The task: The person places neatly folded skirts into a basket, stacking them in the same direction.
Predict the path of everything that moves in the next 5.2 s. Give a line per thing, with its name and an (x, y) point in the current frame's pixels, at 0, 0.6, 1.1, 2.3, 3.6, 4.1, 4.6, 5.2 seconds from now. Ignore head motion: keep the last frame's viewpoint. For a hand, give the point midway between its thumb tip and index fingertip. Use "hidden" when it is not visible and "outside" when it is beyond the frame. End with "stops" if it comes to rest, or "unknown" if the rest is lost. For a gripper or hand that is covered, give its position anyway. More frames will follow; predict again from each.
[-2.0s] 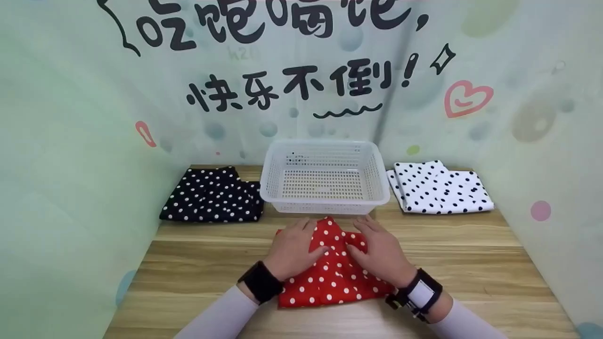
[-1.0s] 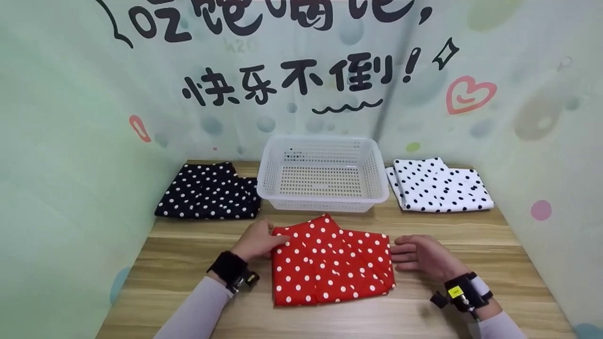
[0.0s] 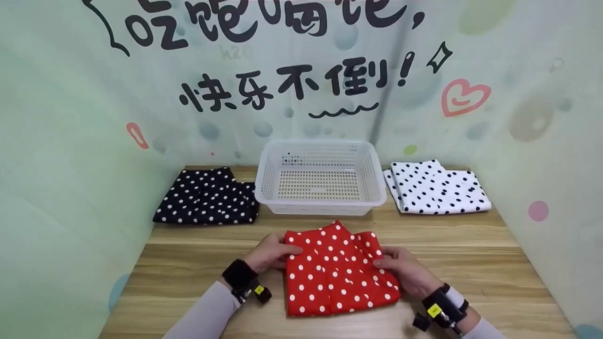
red skirt with white polka dots: (339, 271) (338, 272) (337, 273) (336, 230) (323, 168) (321, 170) (322, 183) (322, 183)
left hand: (300, 241) (301, 243) (305, 245) (297, 202) (284, 150) (284, 154) (283, 149) (298, 152)
right hand: (368, 250) (367, 251) (367, 253) (371, 206) (360, 155) (356, 155) (368, 148) (380, 151)

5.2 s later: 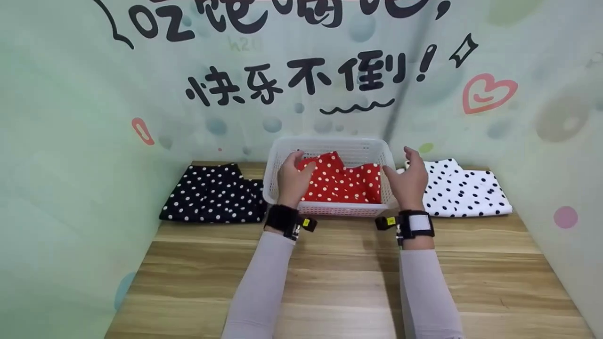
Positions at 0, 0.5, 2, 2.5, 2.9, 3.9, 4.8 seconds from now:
white skirt with black polka dots: (454, 190) (454, 190) (455, 191) (452, 197) (450, 210) (445, 268) (357, 266)
left hand: (308, 150) (347, 161) (427, 205) (419, 206) (414, 209) (396, 281) (316, 268)
right hand: (394, 150) (412, 156) (502, 196) (511, 203) (507, 218) (494, 280) (390, 273)

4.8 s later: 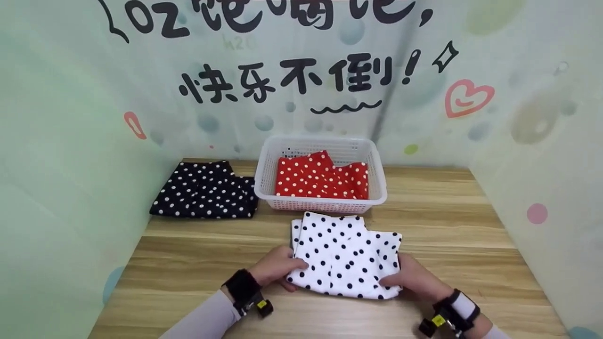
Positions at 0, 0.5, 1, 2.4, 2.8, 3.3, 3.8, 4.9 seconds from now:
white skirt with black polka dots: (345, 258) (338, 254) (340, 254) (335, 226) (336, 198) (326, 173) (325, 158) (323, 176)
left hand: (306, 261) (292, 255) (296, 256) (289, 221) (285, 200) (278, 172) (282, 159) (280, 152)
right hand: (376, 266) (367, 256) (368, 258) (371, 228) (372, 204) (363, 180) (363, 166) (371, 162)

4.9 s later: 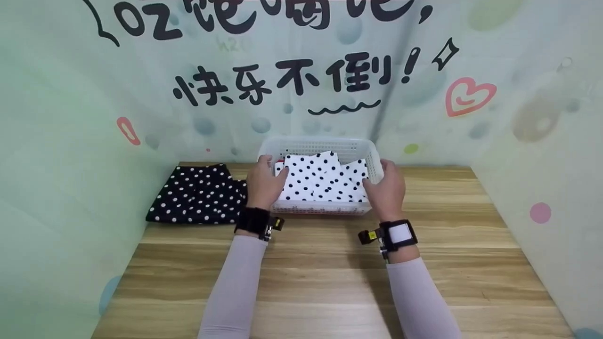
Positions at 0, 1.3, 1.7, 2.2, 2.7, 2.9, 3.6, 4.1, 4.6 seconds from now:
black skirt with white polka dots: (201, 197) (201, 197) (201, 197) (201, 197) (203, 198) (202, 198) (208, 207) (206, 214) (213, 245)
left hand: (278, 155) (279, 161) (247, 165) (197, 175) (164, 186) (157, 192) (165, 215) (167, 228) (170, 264)
right hand: (371, 163) (329, 169) (286, 187) (241, 212) (250, 209) (249, 211) (248, 217) (250, 218) (255, 237)

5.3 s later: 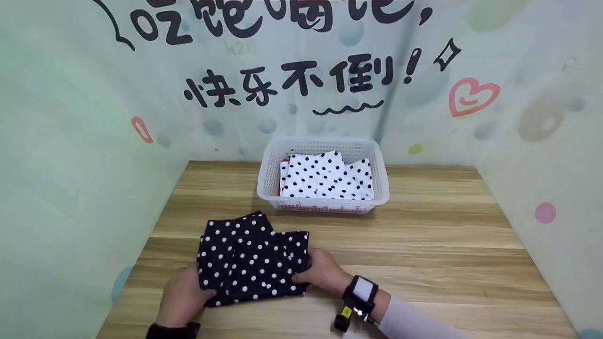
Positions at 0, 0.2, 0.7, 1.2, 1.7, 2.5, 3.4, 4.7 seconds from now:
black skirt with white polka dots: (251, 263) (269, 265) (313, 265) (345, 263) (346, 265) (338, 267) (338, 267) (333, 176)
left hand: (210, 273) (229, 275) (271, 270) (298, 255) (298, 255) (307, 266) (297, 263) (288, 173)
right hand: (292, 263) (310, 268) (353, 273) (386, 272) (384, 271) (373, 268) (375, 271) (375, 177)

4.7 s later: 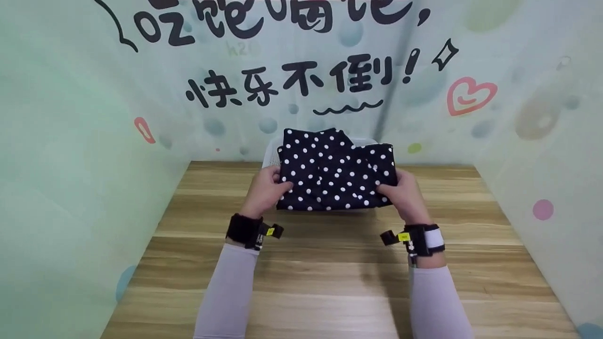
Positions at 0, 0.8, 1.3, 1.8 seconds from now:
black skirt with white polka dots: (334, 174) (325, 162) (326, 164) (324, 176)
left hand: (290, 171) (283, 157) (285, 158) (277, 154)
right hand: (375, 175) (364, 165) (365, 165) (376, 159)

